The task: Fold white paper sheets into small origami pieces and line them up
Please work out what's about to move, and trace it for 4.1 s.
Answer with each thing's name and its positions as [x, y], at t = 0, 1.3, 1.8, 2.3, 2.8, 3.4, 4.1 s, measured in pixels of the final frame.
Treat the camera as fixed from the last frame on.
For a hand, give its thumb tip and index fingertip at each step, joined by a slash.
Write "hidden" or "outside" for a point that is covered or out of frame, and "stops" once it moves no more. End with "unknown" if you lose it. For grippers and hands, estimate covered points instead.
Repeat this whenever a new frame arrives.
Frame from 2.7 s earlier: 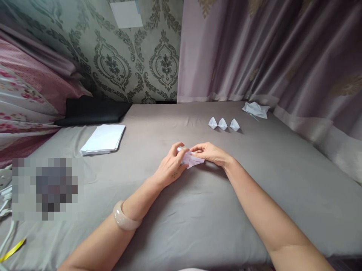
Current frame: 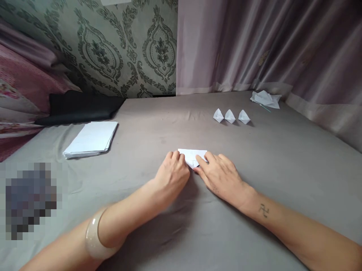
white folded origami paper: [192, 157] [194, 158] [194, 163] [194, 149] stops
left hand: [179, 173]/[181, 173] [185, 157]/[181, 154] [189, 161]/[184, 162] [186, 148]/[187, 148] [185, 154]/[180, 158] [186, 159]/[191, 155] [185, 153]/[184, 158]
right hand: [196, 167]/[198, 161] [203, 157]/[198, 145] [201, 158]/[196, 154] [206, 147]/[203, 149] [208, 150]/[203, 156] [206, 157]/[197, 153] [205, 153]/[202, 156]

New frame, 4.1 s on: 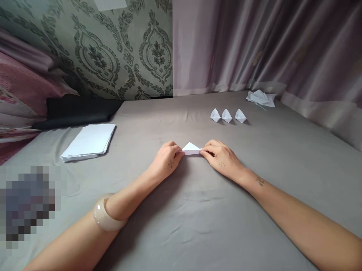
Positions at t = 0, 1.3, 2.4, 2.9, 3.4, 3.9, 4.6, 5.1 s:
white folded origami paper: [191, 149] [190, 149] [190, 149] [190, 150] [194, 150] [193, 140] [200, 151] [200, 151]
left hand: [183, 152]/[183, 157] [179, 151]/[176, 156] [182, 164]/[185, 166] [176, 169]/[179, 172] [186, 156]/[184, 153] [183, 147]/[182, 150] [198, 151]/[198, 151] [197, 146]/[199, 147]
right hand: [202, 152]/[200, 155] [201, 149]/[208, 156] [191, 163]/[186, 152] [196, 160]/[197, 155] [204, 156]/[204, 157] [212, 145]/[205, 147] [202, 149]/[200, 150] [203, 150]/[205, 147]

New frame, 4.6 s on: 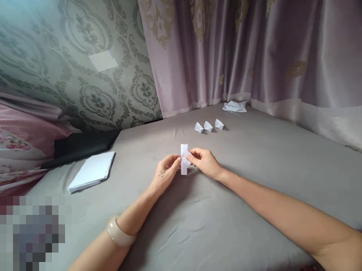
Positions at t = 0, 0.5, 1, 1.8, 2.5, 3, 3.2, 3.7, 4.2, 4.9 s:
white folded origami paper: [184, 159] [183, 158] [183, 159] [180, 161] [181, 162] [182, 163] [182, 164] [178, 165] [180, 163] [182, 168]
left hand: [182, 158]/[184, 159] [179, 154]/[183, 155] [180, 156]/[185, 154] [178, 155]/[185, 152] [179, 155]/[185, 153] [179, 154]/[186, 153] [177, 153]/[183, 153] [172, 150]/[176, 153] [178, 154]/[178, 155] [177, 156]/[178, 160]
right hand: [185, 156]/[185, 158] [186, 157]/[187, 154] [186, 157]/[179, 151] [181, 154]/[177, 152] [179, 152]/[177, 153] [180, 152]/[180, 157] [180, 153]/[180, 157] [176, 154]/[180, 159] [174, 159]/[177, 155] [176, 156]/[178, 156]

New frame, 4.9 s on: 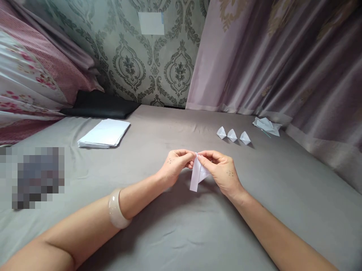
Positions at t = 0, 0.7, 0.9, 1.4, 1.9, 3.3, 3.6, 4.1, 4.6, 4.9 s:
white folded origami paper: [199, 172] [196, 173] [196, 174] [198, 171] [200, 174] [198, 159] [197, 157] [200, 158] stops
left hand: [198, 156]/[198, 162] [197, 157]/[197, 161] [196, 157]/[195, 161] [198, 153]/[195, 159] [201, 157]/[200, 161] [198, 153]/[199, 154] [197, 149]/[198, 151] [199, 152]/[204, 153] stops
right hand: [198, 156]/[197, 156] [203, 161]/[192, 155] [202, 164]/[191, 158] [202, 156]/[197, 158] [198, 157]/[200, 162] [196, 161]/[196, 166] [205, 155]/[202, 157] [204, 155]/[203, 153] [207, 156]/[202, 155] [208, 156]/[200, 156]

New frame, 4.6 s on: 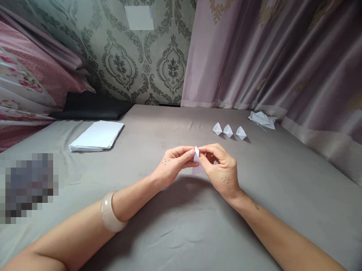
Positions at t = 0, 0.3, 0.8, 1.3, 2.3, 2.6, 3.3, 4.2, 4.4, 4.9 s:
white folded origami paper: [196, 158] [196, 158] [193, 155] [195, 159] [194, 162] [194, 163] [196, 168] [197, 172] [195, 172] [195, 176]
left hand: [195, 151]/[200, 151] [195, 151]/[200, 152] [192, 148]/[196, 149] [192, 148]/[193, 152] [194, 150]/[195, 153] [196, 151]/[196, 152] [196, 153]/[194, 153] [194, 154]/[190, 160] [194, 152]/[190, 159] [196, 155]/[188, 164]
right hand: [202, 153]/[197, 152] [203, 154]/[195, 153] [201, 160]/[190, 151] [195, 160]/[194, 158] [198, 159]/[192, 150] [200, 156]/[193, 149] [197, 153]/[194, 152] [193, 156]/[194, 161] [193, 157]/[193, 162] [194, 161]/[194, 164]

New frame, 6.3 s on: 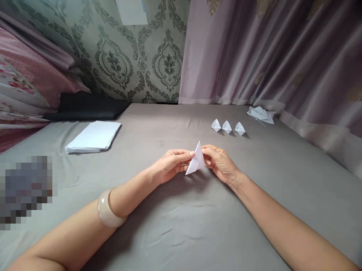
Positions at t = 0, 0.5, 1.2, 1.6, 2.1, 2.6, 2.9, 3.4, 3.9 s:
white folded origami paper: [196, 160] [196, 159] [191, 152] [195, 156] [191, 163] [188, 164] [186, 162] [187, 162] [194, 158]
left hand: [196, 153]/[198, 158] [196, 153]/[200, 157] [191, 159]/[187, 160] [188, 162]/[188, 162] [185, 162]/[185, 163] [196, 162]/[194, 154] [191, 157]/[195, 151] [195, 154]/[187, 154] [196, 154]/[196, 155]
right hand: [201, 150]/[201, 153] [202, 149]/[200, 150] [190, 160]/[192, 145] [197, 159]/[194, 153] [197, 162]/[194, 154] [196, 166]/[193, 154] [200, 153]/[194, 151] [195, 150]/[190, 153] [198, 148]/[196, 155]

